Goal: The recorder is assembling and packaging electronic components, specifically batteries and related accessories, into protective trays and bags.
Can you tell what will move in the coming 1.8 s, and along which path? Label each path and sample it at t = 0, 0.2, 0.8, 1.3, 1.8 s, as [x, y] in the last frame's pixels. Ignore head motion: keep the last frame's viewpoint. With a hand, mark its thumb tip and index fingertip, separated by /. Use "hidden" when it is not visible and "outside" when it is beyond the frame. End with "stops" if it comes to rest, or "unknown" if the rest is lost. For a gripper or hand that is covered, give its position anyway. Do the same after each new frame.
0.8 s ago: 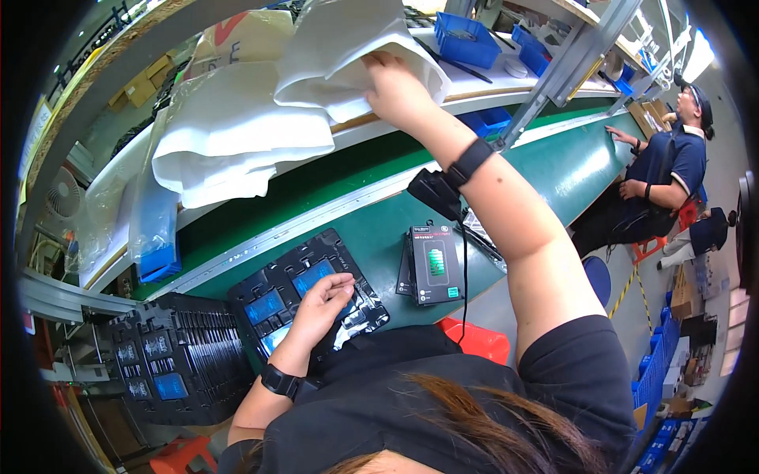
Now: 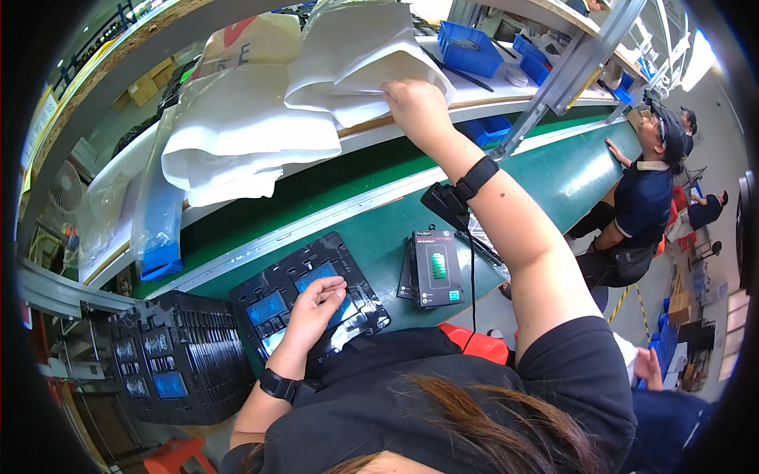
small clear plastic bag: [365, 85] [366, 96] [346, 181] [357, 268] [366, 259]
left hand: [342, 292]/[342, 281] [341, 291]/[341, 280] [349, 281]/[333, 244] [335, 270]/[333, 268] [340, 259]/[342, 256]
right hand: [390, 97]/[390, 94] [398, 110]/[395, 110] [351, 247]/[350, 238] [381, 261]/[386, 244] [419, 272]/[437, 230]

